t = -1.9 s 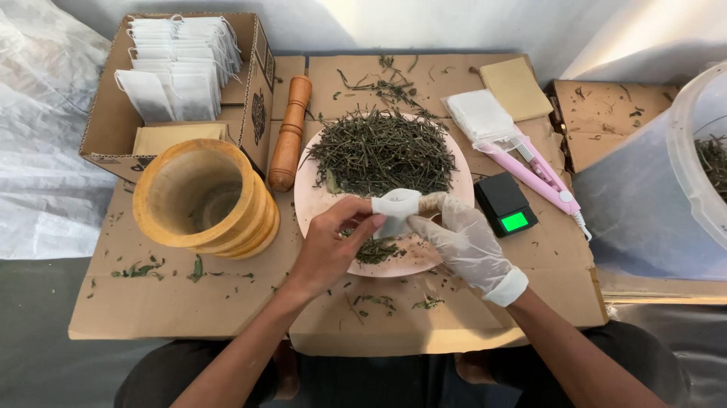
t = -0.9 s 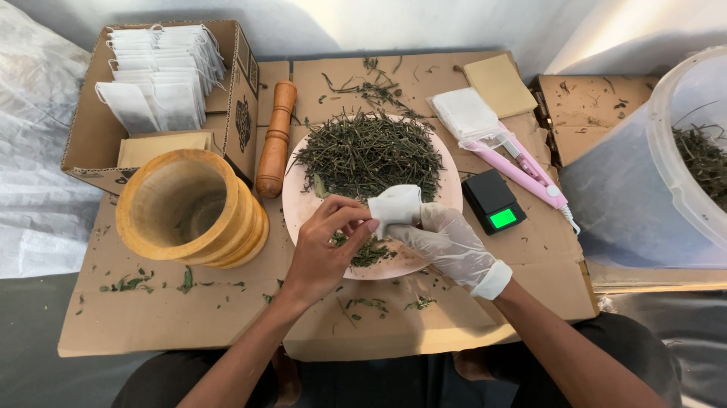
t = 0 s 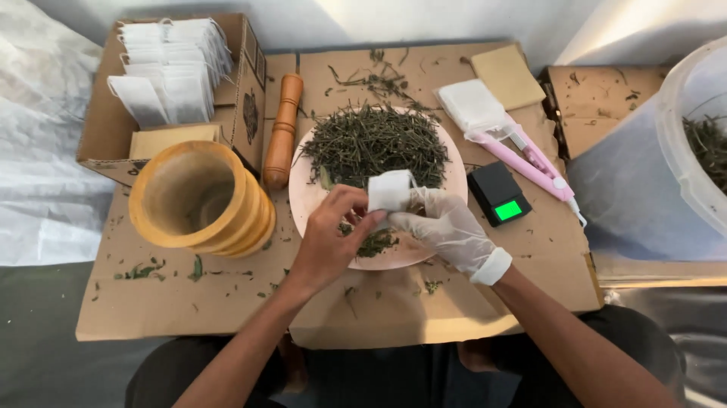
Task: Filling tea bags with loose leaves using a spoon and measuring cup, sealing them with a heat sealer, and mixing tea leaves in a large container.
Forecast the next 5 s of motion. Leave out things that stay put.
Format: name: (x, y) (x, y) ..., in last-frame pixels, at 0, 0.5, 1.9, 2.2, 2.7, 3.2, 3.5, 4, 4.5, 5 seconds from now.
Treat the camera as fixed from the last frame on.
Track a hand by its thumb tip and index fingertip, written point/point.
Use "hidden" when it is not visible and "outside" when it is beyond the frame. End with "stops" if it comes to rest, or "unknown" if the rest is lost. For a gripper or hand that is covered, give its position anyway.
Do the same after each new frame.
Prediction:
white drawstring tea bag: (390, 193) (388, 199) (382, 213) (381, 214) (378, 215) (373, 217) (388, 200) (404, 201) (426, 203) (412, 208)
left hand: (383, 216)/(377, 210) (386, 219)/(383, 211) (381, 213)/(381, 210) (384, 213)/(379, 213) (383, 214)/(381, 210) (378, 213)/(382, 210) (389, 223)/(382, 206) (388, 220)/(386, 216) (384, 215)/(385, 214) (393, 226)/(391, 220)
right hand: (374, 219)/(377, 198) (369, 217)/(373, 196) (369, 237)/(376, 215) (366, 239)/(369, 219) (377, 233)/(381, 221) (394, 224)/(383, 215) (397, 224)/(390, 218) (393, 225)/(394, 219) (385, 237)/(398, 222) (380, 235)/(389, 225)

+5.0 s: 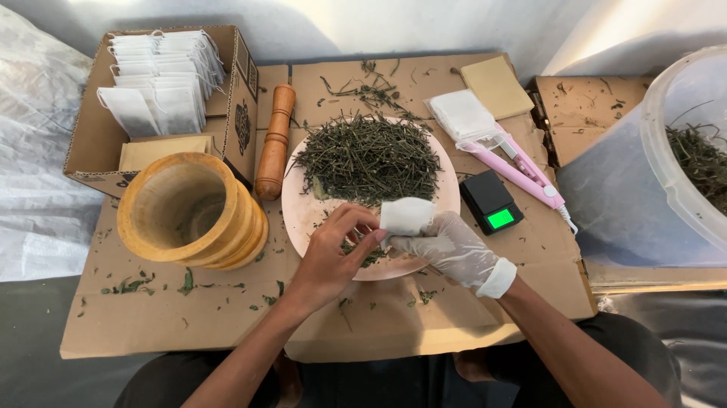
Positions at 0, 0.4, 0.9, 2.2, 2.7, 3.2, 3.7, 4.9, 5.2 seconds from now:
white drawstring tea bag: (406, 216) (395, 210) (383, 210) (402, 218) (495, 188) (500, 187) (498, 188) (399, 211) (325, 166)
left hand: (386, 235)/(384, 228) (382, 232)/(375, 231) (384, 236)/(378, 233) (383, 239)/(379, 235) (362, 230)/(364, 198) (372, 237)/(379, 208) (377, 241)/(384, 214) (407, 224)/(395, 210) (341, 175)/(333, 168)
right hand: (373, 244)/(383, 234) (381, 242)/(382, 222) (399, 238)/(387, 234) (413, 196)/(418, 189) (512, 171)/(524, 158) (525, 193)/(540, 198) (513, 187)/(533, 189) (403, 197)/(421, 156) (354, 164)/(362, 137)

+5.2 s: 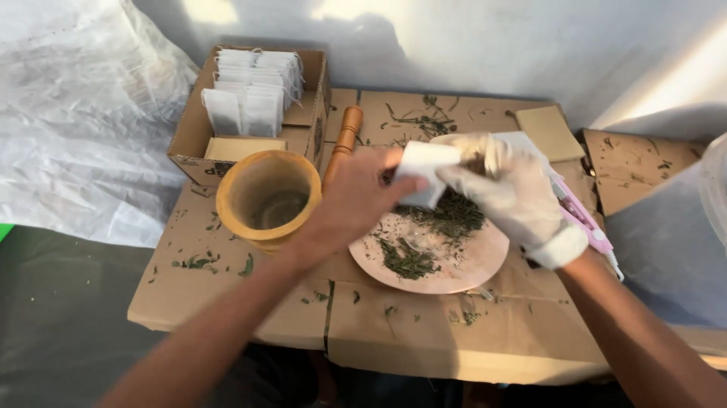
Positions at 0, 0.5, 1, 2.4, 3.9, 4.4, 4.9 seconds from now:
white drawstring tea bag: (425, 173) (253, 87) (260, 89) (315, 79) (307, 74) stops
left hand: (429, 186)/(417, 180) (230, 101)/(221, 95) (211, 138)/(226, 147) (301, 87)/(298, 47) (494, 180)/(488, 168) (516, 172)/(513, 173) (525, 173)/(532, 170)
right hand: (435, 179)/(444, 157) (271, 82)/(286, 81) (273, 87)/(270, 91) (338, 60)/(332, 59) (551, 179)/(549, 175) (529, 188)/(536, 168) (527, 175)/(530, 165)

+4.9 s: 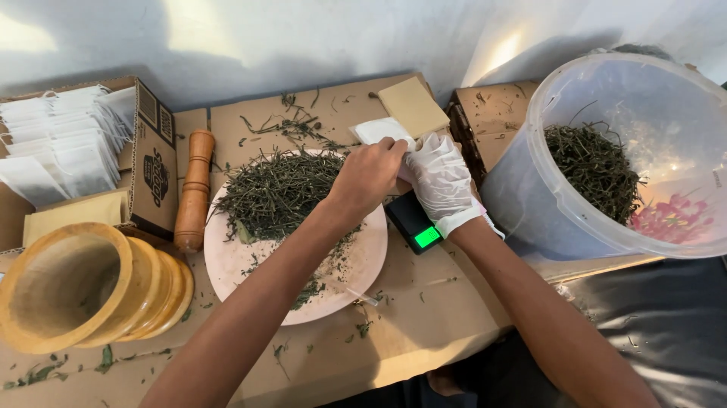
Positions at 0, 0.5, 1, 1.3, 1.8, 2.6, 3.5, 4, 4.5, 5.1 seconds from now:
white drawstring tea bag: hidden (400, 146) (403, 155) (374, 195) (303, 261) (323, 271) (309, 267) (310, 273) (316, 275) (335, 289)
left hand: (393, 159)/(400, 153) (392, 166)/(399, 139) (414, 178)/(402, 128) (368, 203)/(366, 176) (305, 247)/(298, 225) (316, 275)/(319, 266) (304, 268)/(307, 265) (306, 269)/(311, 267) (307, 270)/(317, 265) (326, 291)/(339, 275)
right hand: (399, 159)/(400, 147) (405, 160)/(406, 154) (421, 158)/(423, 155) (388, 181)/(389, 180) (313, 255)/(314, 246) (334, 269)/(331, 263) (326, 271)/(325, 251) (325, 283)/(319, 264) (319, 290)/(320, 272) (328, 301)/(325, 282)

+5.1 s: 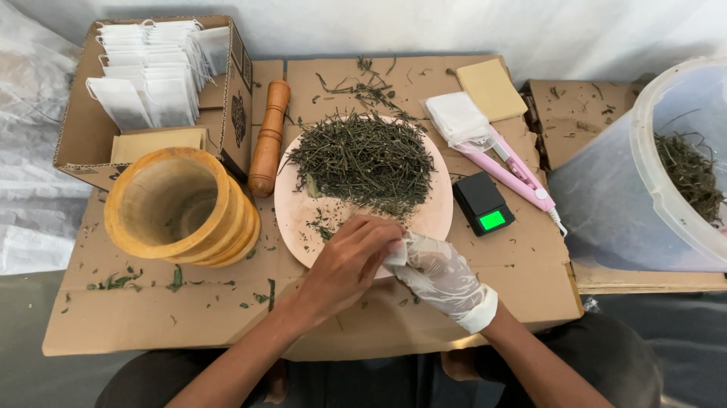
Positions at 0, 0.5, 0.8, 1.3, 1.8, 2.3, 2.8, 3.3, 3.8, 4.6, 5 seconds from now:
white drawstring tea bag: (396, 252) (385, 238) (345, 199) (322, 198) (308, 200) (314, 186) (320, 189) (333, 208) (348, 235) (339, 220) (359, 228)
clear plastic spoon: hidden hidden (391, 237) (380, 213) (371, 211) (357, 242) (371, 236) (404, 223) (394, 227) (402, 208) (387, 216)
left hand: (392, 251)/(408, 238) (395, 255)/(395, 221) (355, 214)/(350, 185) (326, 214)/(323, 181) (314, 217)/(307, 179) (322, 202)/(315, 164) (330, 204)/(321, 169) (341, 216)/(340, 186) (356, 237)/(357, 216) (343, 239)/(349, 196) (363, 246)/(368, 207)
right hand: (383, 263)/(382, 245) (384, 256)/(376, 245) (397, 257)/(400, 233) (411, 235)/(410, 216) (382, 235)/(382, 217) (377, 261)/(364, 242) (407, 230)/(398, 217) (439, 222)/(434, 212) (418, 218)/(411, 216) (440, 201)/(431, 198) (426, 203)/(421, 205)

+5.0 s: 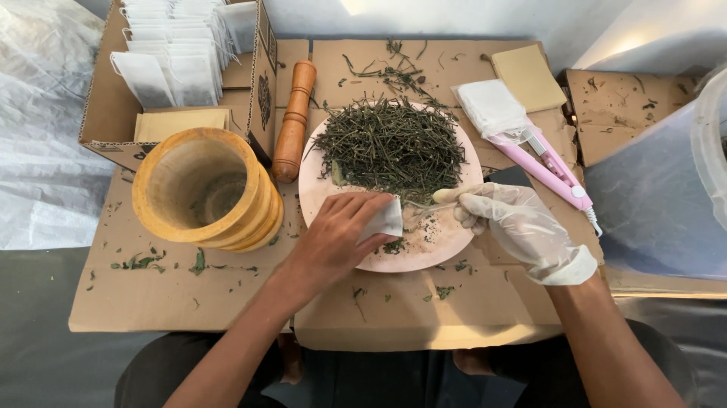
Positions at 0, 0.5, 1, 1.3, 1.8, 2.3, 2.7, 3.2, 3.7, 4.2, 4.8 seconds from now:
white drawstring tea bag: (385, 220) (390, 218) (388, 214) (382, 208) (357, 190) (352, 183) (358, 186) (356, 185) (356, 186) (361, 190) (362, 191)
clear plastic spoon: (413, 209) (408, 209) (404, 228) (417, 208) (429, 190) (385, 214) (375, 222) (393, 232) (410, 228) (436, 196) (430, 192)
left hand: (388, 239)/(395, 198) (394, 240)/(402, 196) (391, 230)/(390, 192) (384, 224)/(384, 187) (364, 201)/(355, 165) (358, 198)/(345, 158) (362, 200)/(355, 157) (362, 200)/(351, 160) (364, 200)/(350, 161) (366, 205)/(358, 162) (366, 206)/(359, 165)
right hand: (457, 197)/(450, 199) (431, 212)/(414, 208) (429, 257)/(415, 236) (458, 237)/(441, 217) (459, 184)/(455, 181) (408, 231)/(397, 218) (395, 244)/(385, 225) (417, 218)/(412, 220) (443, 209)/(433, 207) (465, 192)/(461, 189) (454, 196)/(451, 187)

